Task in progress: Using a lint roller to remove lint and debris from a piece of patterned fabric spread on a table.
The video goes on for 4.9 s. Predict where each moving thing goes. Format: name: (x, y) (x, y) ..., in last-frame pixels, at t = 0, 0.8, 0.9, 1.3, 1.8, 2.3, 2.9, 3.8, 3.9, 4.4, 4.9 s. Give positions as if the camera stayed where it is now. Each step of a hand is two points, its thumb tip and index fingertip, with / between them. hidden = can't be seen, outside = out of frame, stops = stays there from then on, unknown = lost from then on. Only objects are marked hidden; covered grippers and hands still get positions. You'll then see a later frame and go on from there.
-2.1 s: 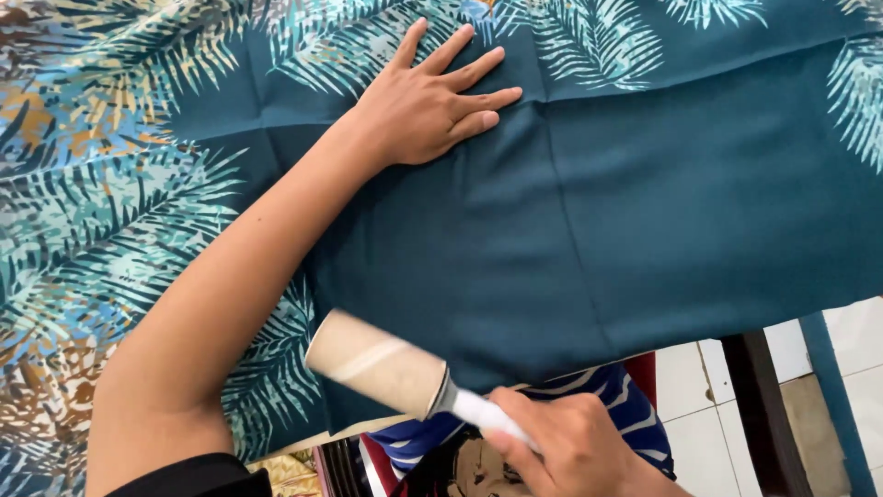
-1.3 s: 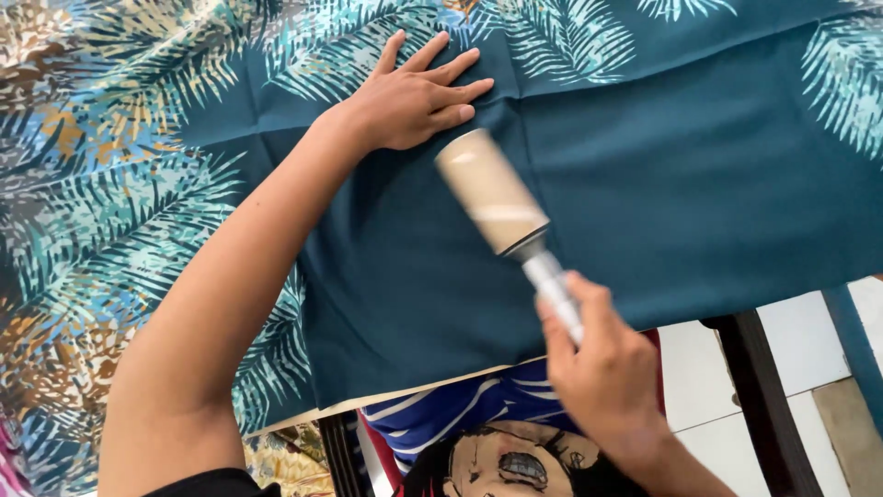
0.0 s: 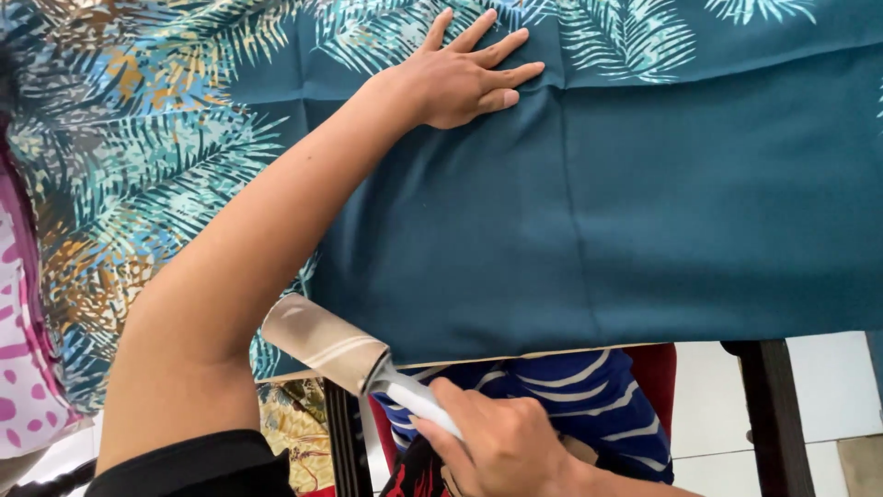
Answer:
lint roller with white handle: (353, 359) (399, 331) (456, 262) (437, 285) (488, 242) (486, 240) (476, 237) (530, 199) (533, 202) (534, 195) (491, 209)
left hand: (513, 99)/(540, 65) (519, 94)/(543, 58) (508, 95)/(529, 45) (390, 142)/(408, 92) (392, 137)/(410, 87) (393, 136)/(409, 88) (110, 211)/(31, 237) (314, 368)/(260, 344) (274, 370)/(248, 359) (267, 379)/(234, 377) (483, 300)/(434, 333)
right hand: (425, 422)/(432, 399) (472, 400)/(469, 386) (517, 345)/(517, 333) (503, 360)/(510, 314) (554, 313)/(554, 298) (549, 314)/(554, 299) (544, 311)/(539, 313) (588, 289)/(594, 270) (589, 286)/(595, 269) (587, 277)/(596, 259) (529, 305)/(550, 264)

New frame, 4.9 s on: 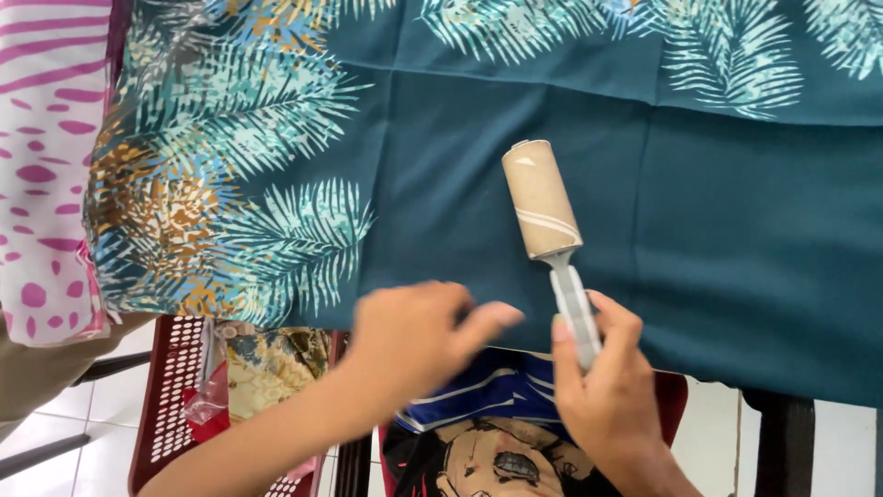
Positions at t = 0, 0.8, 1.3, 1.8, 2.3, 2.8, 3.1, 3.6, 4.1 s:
lint roller with white handle: (548, 225) (603, 220) (309, 202) (485, 231) (209, 198) (354, 160) (328, 142) (103, 120) (319, 260)
left hand: (514, 314)/(454, 332) (578, 290)/(553, 275) (333, 270)/(314, 277) (461, 301)/(439, 283) (215, 262)/(201, 270) (332, 253)/(332, 253) (313, 211)/(298, 205) (114, 186)/(87, 185) (309, 342)/(285, 316)
right hand: (559, 333)/(593, 298) (699, 109)/(697, 61) (664, 120)/(658, 68) (666, 120)/(661, 69) stops

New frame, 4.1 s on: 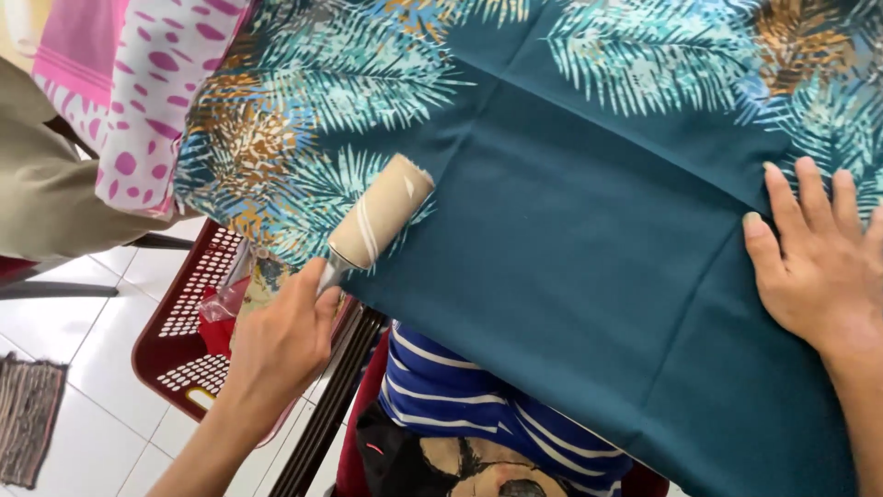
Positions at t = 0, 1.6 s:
lint roller with white handle: (368, 228) (141, 128)
left hand: (333, 297)/(321, 265) (151, 207)/(120, 183)

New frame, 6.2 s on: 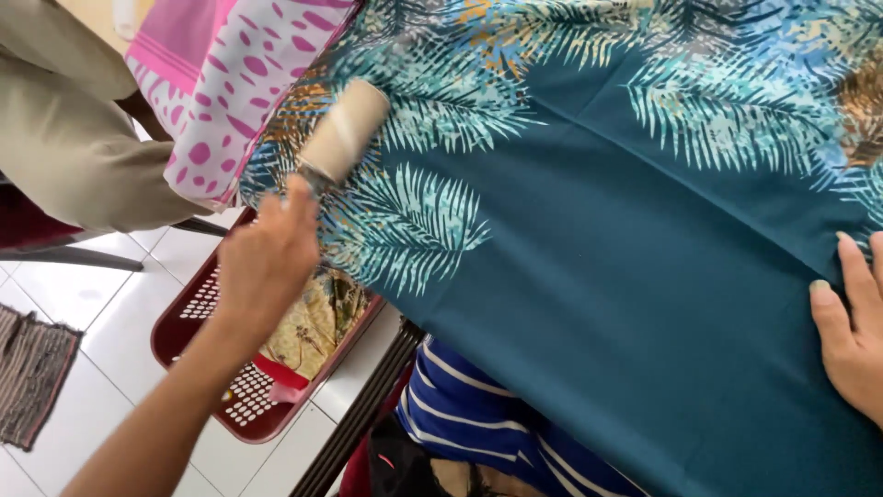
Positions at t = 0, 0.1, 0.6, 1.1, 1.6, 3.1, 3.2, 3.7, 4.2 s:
lint roller with white handle: (331, 148) (299, 125) (455, 259) (335, 162) (434, 230) (330, 153) (392, 201) (304, 134) (559, 289)
left hand: (317, 205)/(290, 183) (289, 182)/(265, 159) (408, 312)/(404, 288) (314, 230)/(301, 204) (388, 283)/(387, 269) (297, 226)/(284, 191) (339, 267)/(334, 232) (280, 192)/(271, 174) (508, 343)/(499, 308)
right hand: (817, 287)/(845, 239) (816, 288)/(842, 240) (820, 289)/(847, 240) (811, 279)/(840, 233) (542, 222)/(525, 170) (632, 143)/(574, 142) (631, 144)/(573, 143) (632, 143)/(571, 143) (673, 122)/(587, 135)

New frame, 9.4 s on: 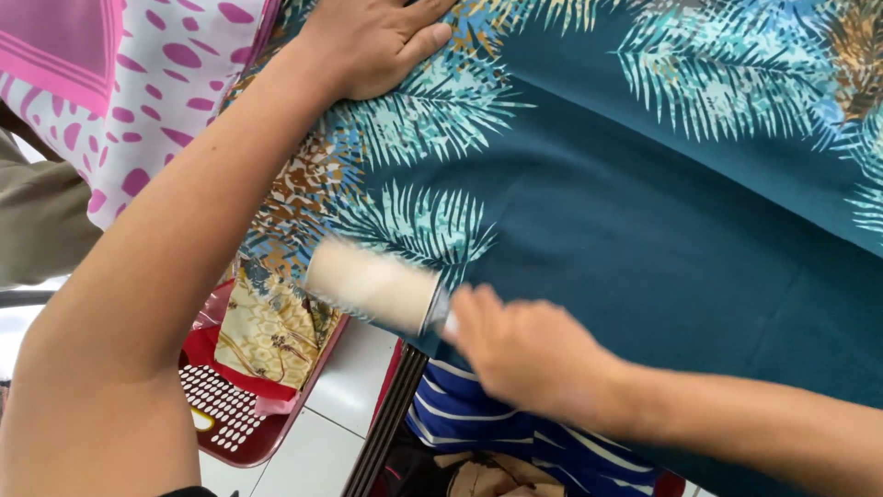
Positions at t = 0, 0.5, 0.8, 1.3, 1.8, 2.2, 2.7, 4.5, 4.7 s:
lint roller with white handle: (396, 294) (441, 215) (418, 254) (483, 143) (482, 143) (483, 144) (475, 150) (498, 202) (499, 205)
right hand: (450, 325)/(476, 315) (483, 274)/(507, 272) (476, 306)/(499, 298) (515, 193)/(543, 212) (514, 192)/(535, 211) (514, 193)/(528, 204) (507, 200)/(528, 206) (536, 263)/(567, 267) (540, 266)/(565, 271)

